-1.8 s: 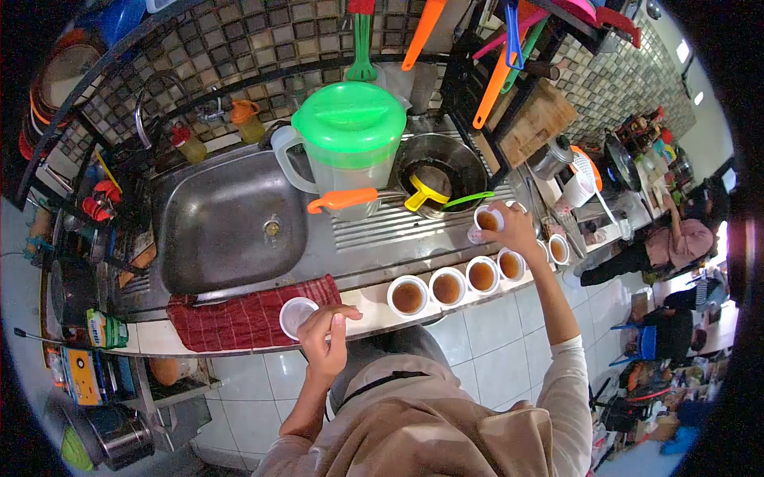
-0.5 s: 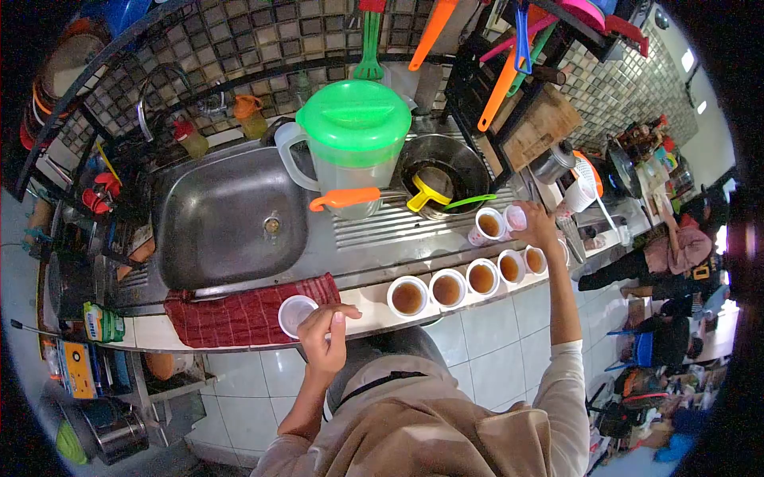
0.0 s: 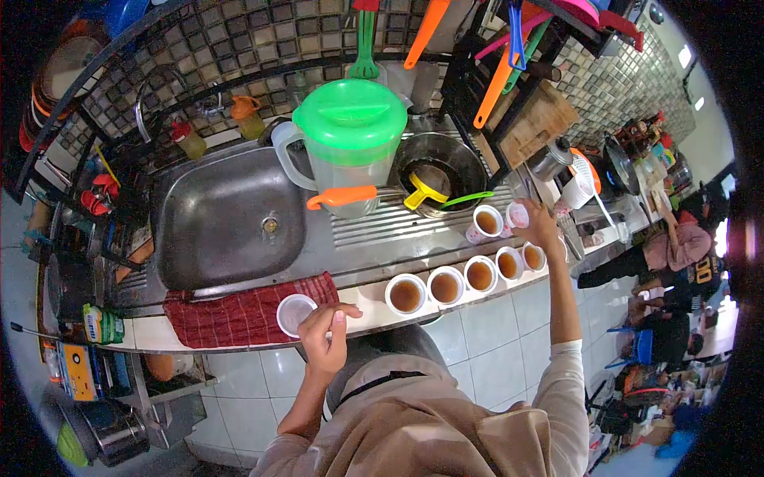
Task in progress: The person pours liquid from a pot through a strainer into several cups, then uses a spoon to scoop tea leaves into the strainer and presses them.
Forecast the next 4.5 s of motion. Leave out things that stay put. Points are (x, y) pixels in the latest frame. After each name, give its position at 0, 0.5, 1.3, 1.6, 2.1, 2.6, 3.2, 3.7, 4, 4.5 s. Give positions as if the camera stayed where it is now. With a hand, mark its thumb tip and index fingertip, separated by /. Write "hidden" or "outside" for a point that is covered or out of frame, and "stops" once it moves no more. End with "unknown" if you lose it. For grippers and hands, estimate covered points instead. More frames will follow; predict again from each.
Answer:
white plastic cup of tea: (406, 295) (406, 295) (402, 293) (406, 271) (447, 237) (461, 233) (459, 231) (457, 231) stops
right hand: (513, 234)/(519, 201) (514, 230)/(519, 200) (410, 314)/(399, 272) (412, 293)/(407, 249) (445, 255)/(457, 220) (457, 247)/(473, 219) (457, 242)/(471, 217) (454, 242)/(470, 218) stops

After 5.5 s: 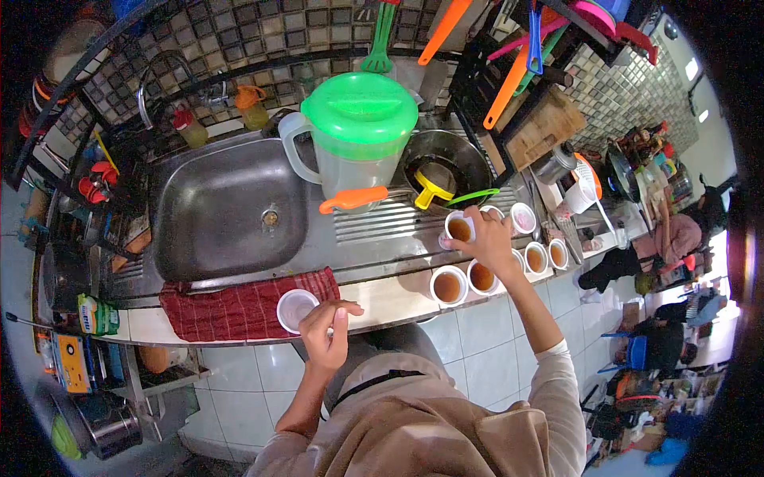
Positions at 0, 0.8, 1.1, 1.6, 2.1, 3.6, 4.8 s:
left hand: (342, 308)/(353, 311) (342, 308)/(354, 311) (342, 307)/(355, 310) (339, 309)/(352, 311) (359, 258)/(343, 234) (362, 208)/(346, 195) (376, 267)/(365, 254)
right hand: (451, 243)/(470, 217) (473, 239)/(487, 214) (458, 246)/(474, 214) (457, 244)/(473, 213) (455, 244)/(473, 212) (456, 242)/(473, 214) (476, 245)/(488, 209)

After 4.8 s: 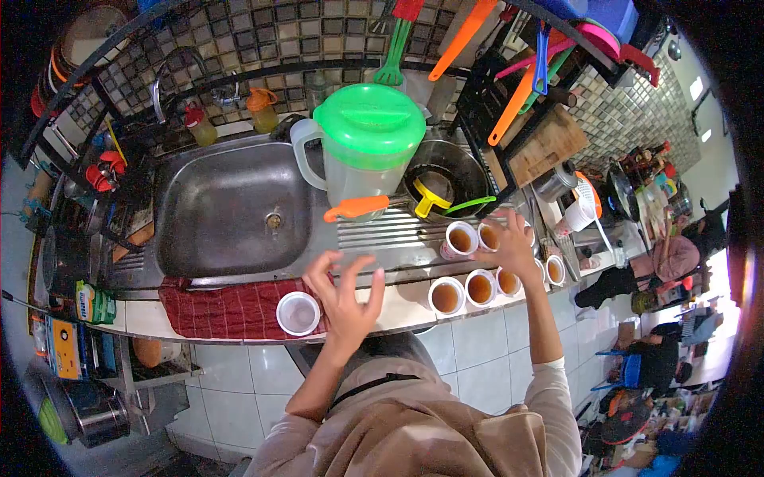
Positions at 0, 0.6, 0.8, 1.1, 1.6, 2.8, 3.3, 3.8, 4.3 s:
white plastic cup of tea: (445, 297) (446, 298) (446, 297) (438, 280) (426, 249) (426, 242) stops
white plastic cup: (298, 314) (298, 314) (298, 314) (298, 314) (298, 314) (298, 314) (298, 314) (301, 310) (320, 306)
left hand: (378, 273)/(368, 260) (395, 311)/(394, 302) (395, 314)/(395, 306) (390, 317)/(389, 310) (388, 319)/(387, 312) (383, 320)/(382, 313) (381, 320)/(379, 313) (338, 313)/(310, 280) (345, 314)/(329, 274)
right hand: (475, 258)/(488, 223) (455, 322)/(448, 273) (453, 323)/(443, 277) (446, 303)/(441, 262) (430, 268)/(434, 229) (425, 261)/(436, 225) (425, 259)/(436, 224) (440, 256)/(449, 223) (491, 267)/(502, 249)

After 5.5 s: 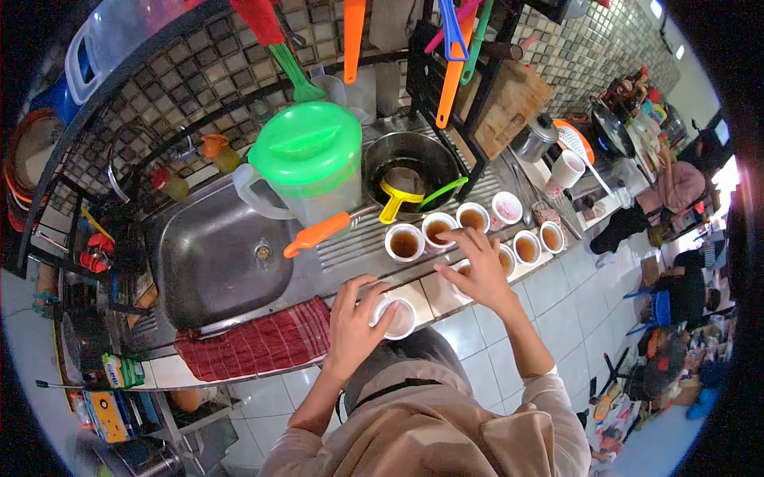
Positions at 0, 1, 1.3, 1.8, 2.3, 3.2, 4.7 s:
yellow strainer: (401, 191) (407, 178) (415, 164) (404, 165) (378, 205) (382, 309) (402, 316)
green plastic ladle: (443, 191) (437, 194) (433, 195) (439, 194) (433, 178) (411, 166) (429, 174)
left hand: (396, 307)/(387, 286) (400, 200)/(397, 201) (404, 191)/(394, 195) (393, 205)/(385, 201) (369, 267)/(367, 260) (361, 364)/(356, 361) (389, 342)/(396, 348)
right hand: (443, 267)/(448, 237) (441, 194)/(441, 183) (451, 193)/(447, 188) (482, 198)/(467, 184) (482, 190)/(468, 178) (438, 182)/(426, 173) (451, 186)/(445, 178)

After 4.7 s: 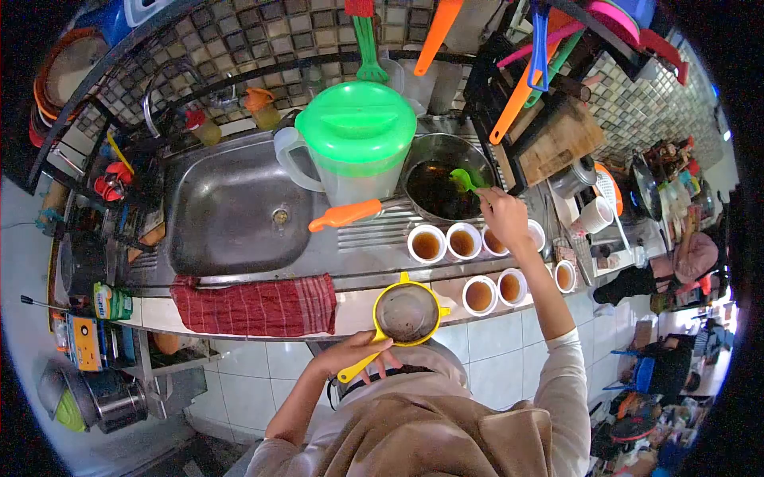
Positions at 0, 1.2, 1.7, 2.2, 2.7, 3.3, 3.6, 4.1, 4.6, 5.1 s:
green plastic ladle: (468, 184) (463, 177) (450, 188) (451, 174) (451, 178) (445, 183) (453, 172) (450, 187) stops
right hand: (486, 201)/(482, 192) (467, 178)/(468, 175) (462, 184)/(453, 182) (473, 181)/(464, 175) (462, 181)/(458, 176) (475, 175)/(466, 172) (476, 174)/(469, 170) (465, 183)/(456, 180) (477, 178)/(466, 173) (479, 178)/(469, 174)

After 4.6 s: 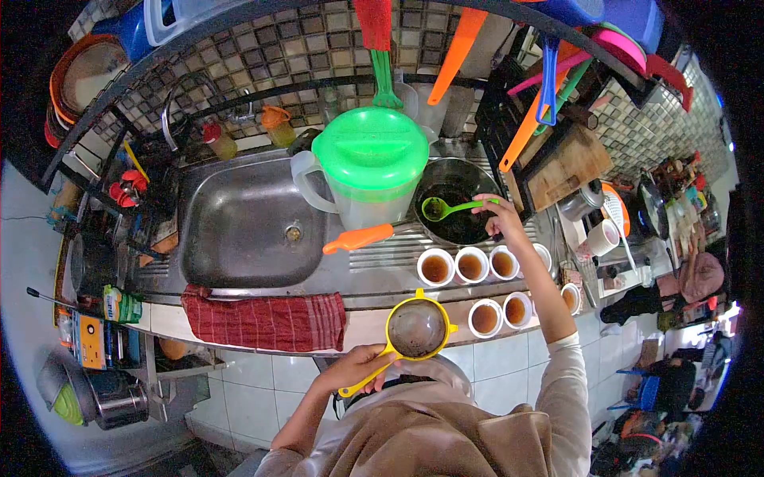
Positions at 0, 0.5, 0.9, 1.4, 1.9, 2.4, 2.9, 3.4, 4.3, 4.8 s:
green plastic ladle: (455, 209) (456, 209) (462, 208) (473, 211) (482, 211) (485, 227) (454, 293) (440, 322) (432, 339) (431, 345)
right hand: (486, 203)/(476, 198) (489, 203)/(478, 199) (499, 199)/(488, 198) (516, 197)/(504, 199) (528, 196)/(517, 198) (546, 205)/(532, 207) (516, 258)/(500, 266) (487, 310)/(475, 311) (450, 393)/(443, 385) (456, 395)/(444, 391)

